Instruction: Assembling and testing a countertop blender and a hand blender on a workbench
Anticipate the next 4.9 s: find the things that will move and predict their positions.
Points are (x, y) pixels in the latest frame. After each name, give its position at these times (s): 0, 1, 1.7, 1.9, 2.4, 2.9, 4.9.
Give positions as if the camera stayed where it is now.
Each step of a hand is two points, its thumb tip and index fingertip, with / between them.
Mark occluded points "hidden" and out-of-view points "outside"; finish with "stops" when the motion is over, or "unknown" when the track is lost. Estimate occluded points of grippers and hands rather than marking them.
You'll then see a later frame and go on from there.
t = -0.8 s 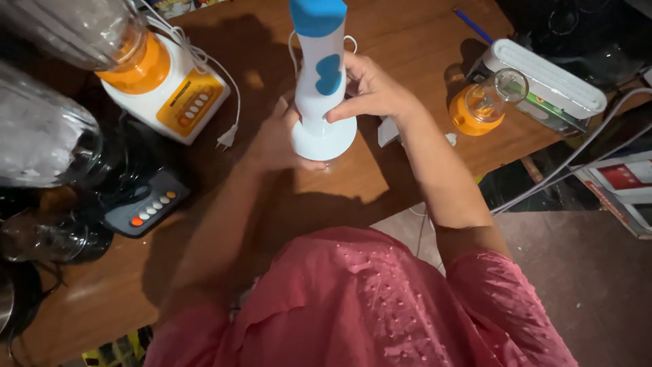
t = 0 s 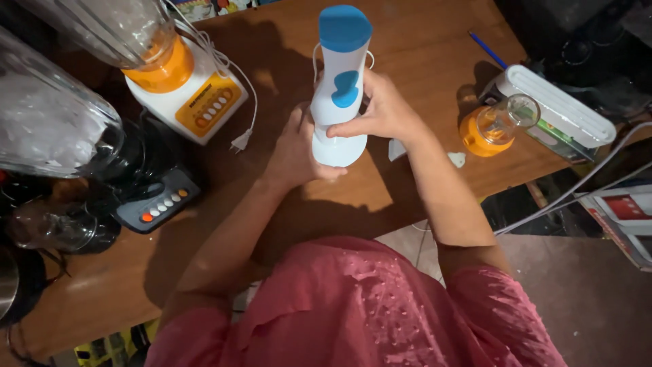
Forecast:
white and blue hand blender with chopper bowl: (340, 94) (343, 86) (342, 86) (343, 86) (342, 86) (342, 86) (332, 57)
left hand: (341, 175)/(317, 105) (340, 168)/(315, 97) (339, 169)/(314, 97) (339, 170)/(314, 99) (338, 170)/(314, 98) (341, 169)/(310, 93) (338, 124)/(305, 35)
right hand: (330, 133)/(330, 88) (338, 85)/(329, 62) (335, 84)/(328, 62) (338, 85)/(330, 61) (337, 89)/(329, 59) (335, 86)/(334, 69) outside

